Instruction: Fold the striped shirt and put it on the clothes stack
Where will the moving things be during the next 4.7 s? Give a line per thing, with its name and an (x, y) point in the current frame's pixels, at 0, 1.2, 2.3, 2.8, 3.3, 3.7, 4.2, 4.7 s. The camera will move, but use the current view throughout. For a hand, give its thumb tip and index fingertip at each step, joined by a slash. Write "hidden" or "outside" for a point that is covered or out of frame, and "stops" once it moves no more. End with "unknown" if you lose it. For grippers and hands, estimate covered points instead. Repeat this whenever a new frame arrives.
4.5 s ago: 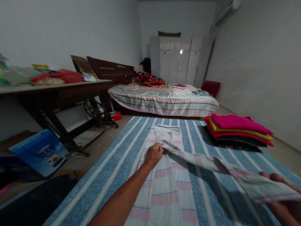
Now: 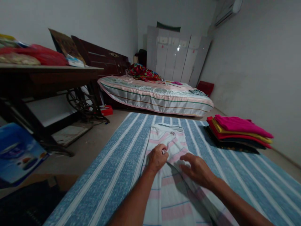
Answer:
white and pink striped shirt: (173, 179) (168, 190) (168, 189) (168, 188) (167, 184) (167, 182) (165, 179) (166, 178)
left hand: (165, 153)/(167, 150) (161, 156)/(162, 152) (162, 156)/(164, 156) (162, 154)/(161, 158) (162, 156)/(166, 150) (161, 157)/(166, 150) (166, 138)/(169, 136) (171, 140)/(170, 135)
right hand: (181, 164)/(178, 161) (167, 155)/(168, 155) (166, 157)/(166, 160) (164, 157)/(166, 163) (166, 156)/(167, 150) (165, 156)/(169, 150) (166, 155)/(166, 147) (164, 157)/(165, 150)

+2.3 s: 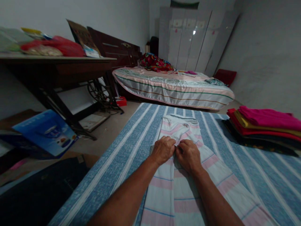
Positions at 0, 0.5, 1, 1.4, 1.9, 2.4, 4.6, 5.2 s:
white and pink striped shirt: (180, 179) (179, 178) (179, 174) (178, 172) (176, 168) (177, 168) (182, 170) (184, 173)
left hand: (173, 146)/(175, 146) (174, 144)/(173, 148) (173, 146)/(178, 141) (173, 147)/(178, 140) (178, 128)/(180, 127) (183, 131)/(181, 126) (186, 134)/(184, 129) (183, 132)/(185, 129)
right hand: (178, 147)/(178, 150) (176, 148)/(177, 153) (178, 146)/(178, 140) (177, 146)/(181, 140) (177, 145)/(178, 138) (176, 147)/(177, 140) unknown

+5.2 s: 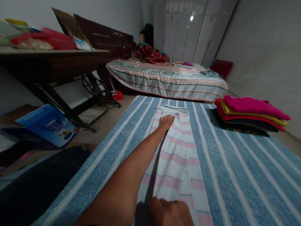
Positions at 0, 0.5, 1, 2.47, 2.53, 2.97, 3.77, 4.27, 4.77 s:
white and pink striped shirt: (173, 154) (176, 154) (171, 158) (172, 143) (171, 145) (171, 147) (174, 152) (174, 162) (175, 164)

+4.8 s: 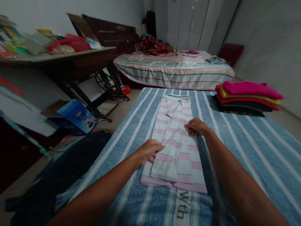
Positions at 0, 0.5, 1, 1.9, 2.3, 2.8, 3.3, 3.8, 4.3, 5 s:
left hand: (166, 149)/(162, 151) (163, 162)/(166, 157) (164, 166)/(168, 160) (168, 157)/(169, 151) (165, 164)/(167, 158) (155, 168)/(151, 164) (172, 143)/(172, 136) (177, 152)/(174, 137) (178, 143)/(176, 133) (179, 127)/(175, 120)
right hand: (184, 126)/(188, 129) (184, 126)/(188, 129) (186, 127)/(187, 127) (179, 166)/(173, 148) (180, 167)/(170, 156) (176, 172)/(172, 167) (182, 138)/(181, 133) (184, 140)/(185, 132) (182, 141)/(181, 133) (182, 142)/(181, 134)

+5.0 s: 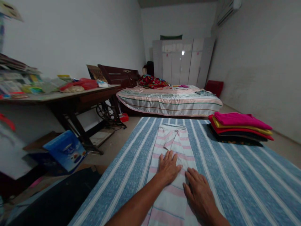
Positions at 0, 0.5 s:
left hand: (182, 164)/(177, 154) (189, 150)/(183, 143)

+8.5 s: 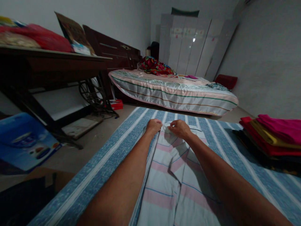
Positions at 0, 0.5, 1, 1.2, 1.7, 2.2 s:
right hand: (169, 127)/(170, 126) (162, 125)/(166, 128) (164, 125)/(165, 127) (166, 124)/(165, 126) stops

